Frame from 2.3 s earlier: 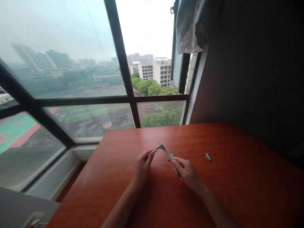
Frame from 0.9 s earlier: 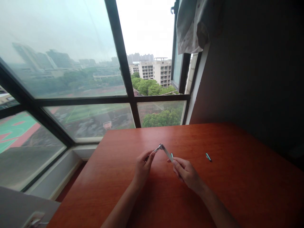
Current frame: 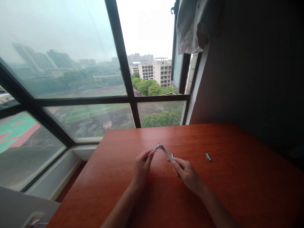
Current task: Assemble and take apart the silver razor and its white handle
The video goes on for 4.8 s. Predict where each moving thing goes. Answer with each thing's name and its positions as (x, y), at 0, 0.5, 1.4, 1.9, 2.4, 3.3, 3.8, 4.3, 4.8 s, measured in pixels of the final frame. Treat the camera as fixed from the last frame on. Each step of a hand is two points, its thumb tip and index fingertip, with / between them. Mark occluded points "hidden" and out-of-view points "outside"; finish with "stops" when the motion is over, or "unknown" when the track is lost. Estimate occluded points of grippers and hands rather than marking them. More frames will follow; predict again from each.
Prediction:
right hand: (173, 161)/(167, 162) (173, 161)/(169, 166) (174, 160)/(169, 156) (175, 160)/(169, 156) (174, 161)/(169, 157) (174, 161)/(169, 157) (173, 161)/(168, 159) stops

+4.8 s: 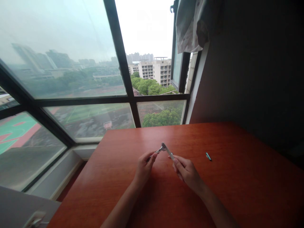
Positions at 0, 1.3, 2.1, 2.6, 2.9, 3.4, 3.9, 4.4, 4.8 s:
right hand: (175, 159)/(168, 160) (176, 159)/(171, 154) (178, 159)/(174, 154) (179, 158)/(175, 154) (177, 159)/(173, 155) stops

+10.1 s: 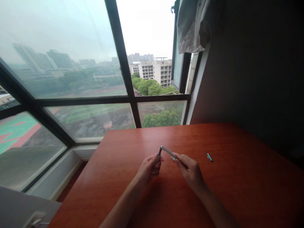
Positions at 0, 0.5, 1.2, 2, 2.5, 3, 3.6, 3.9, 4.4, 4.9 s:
left hand: (159, 154)/(162, 161) (160, 156)/(164, 162) (158, 154)/(161, 159) (158, 154)/(162, 160) (158, 154)/(161, 157) (157, 154)/(158, 152) stops
right hand: (177, 160)/(172, 156) (177, 160)/(173, 155) (179, 159)/(175, 155) (179, 159)/(174, 156) (180, 158)/(174, 156) (178, 158)/(173, 164) (178, 158)/(173, 158) stops

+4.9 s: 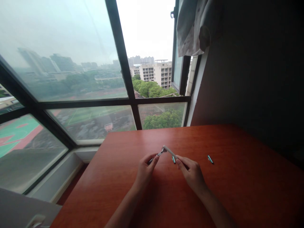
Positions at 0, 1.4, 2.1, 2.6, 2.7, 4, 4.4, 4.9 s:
right hand: (178, 160)/(173, 159) (177, 160)/(172, 162) stops

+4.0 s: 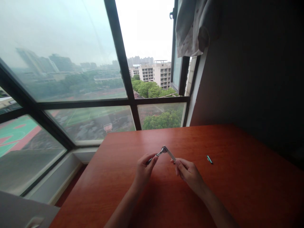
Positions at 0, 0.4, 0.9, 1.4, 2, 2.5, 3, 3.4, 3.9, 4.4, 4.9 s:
right hand: (177, 161)/(171, 165) (177, 160)/(171, 164) (176, 160)/(171, 164) (176, 160)/(171, 165) (176, 161)/(171, 166) (176, 161)/(175, 172) (177, 159)/(175, 168) (176, 162)/(172, 159) (175, 161)/(172, 159) (176, 161)/(170, 163) (178, 159)/(172, 164)

